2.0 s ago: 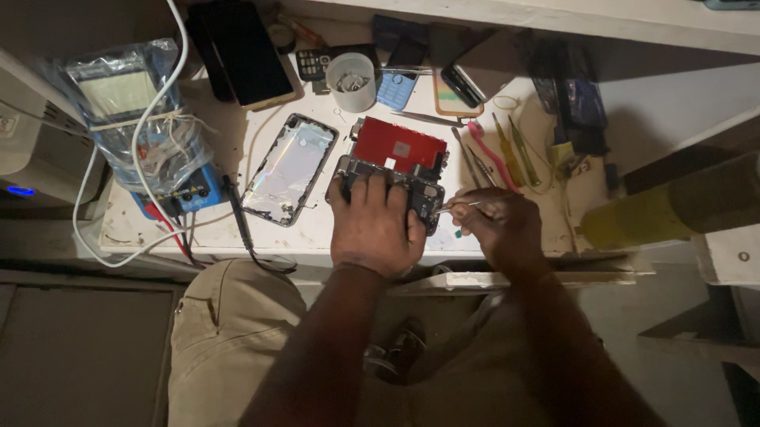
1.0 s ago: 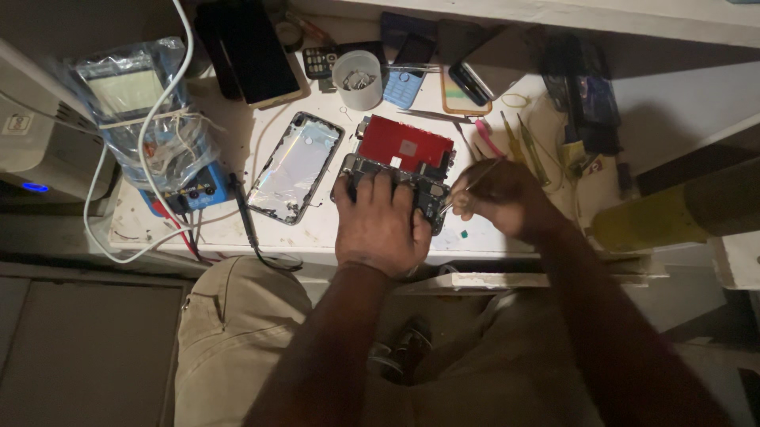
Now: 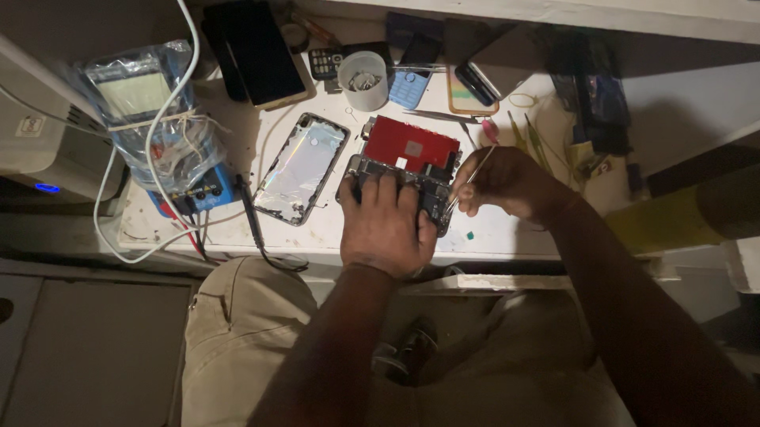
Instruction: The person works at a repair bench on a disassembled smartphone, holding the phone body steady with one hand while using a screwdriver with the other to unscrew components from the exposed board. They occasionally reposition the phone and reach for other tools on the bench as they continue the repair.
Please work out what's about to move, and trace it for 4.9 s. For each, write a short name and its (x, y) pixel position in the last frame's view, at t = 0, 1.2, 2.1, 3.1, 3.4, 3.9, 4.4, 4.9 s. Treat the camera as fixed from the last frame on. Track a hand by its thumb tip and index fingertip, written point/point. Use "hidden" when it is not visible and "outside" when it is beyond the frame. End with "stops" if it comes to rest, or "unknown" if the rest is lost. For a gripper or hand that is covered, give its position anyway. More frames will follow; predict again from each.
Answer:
curved metal tweezers: (470, 178) (481, 239) (475, 248) (474, 247) (477, 244) (472, 247) (470, 246) (466, 249)
left hand: (423, 221)/(407, 197) (423, 218)/(406, 195) (423, 224)/(405, 190) (423, 224)/(407, 188) (427, 226)/(408, 194) (431, 231)/(414, 194) stops
right hand: (463, 196)/(458, 192) (481, 245)/(484, 234) (477, 252)/(468, 264) (478, 258)/(473, 256) (485, 254)/(471, 259) (480, 255)/(467, 264) (480, 256)/(463, 260) (468, 261)/(454, 261)

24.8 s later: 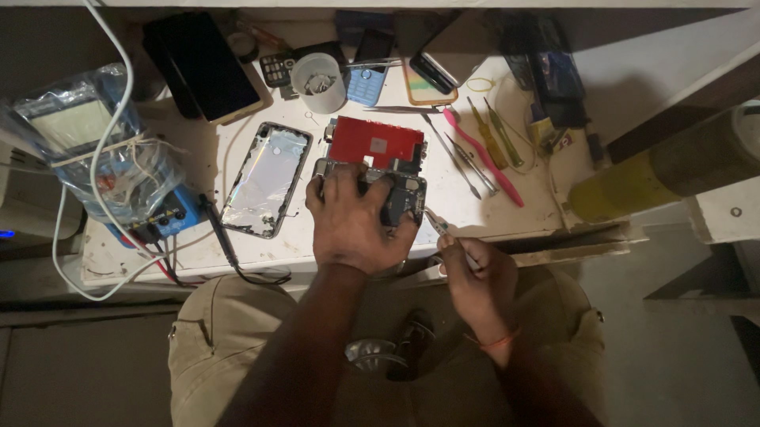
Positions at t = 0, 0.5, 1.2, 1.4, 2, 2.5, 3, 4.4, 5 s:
left hand: (406, 226)/(384, 183) (407, 226)/(386, 183) (407, 225)/(385, 182) (407, 225)/(385, 182) (408, 224)/(384, 184) (406, 222)/(385, 183) (407, 223)/(386, 196) (405, 247)/(413, 213) (405, 243)/(388, 219)

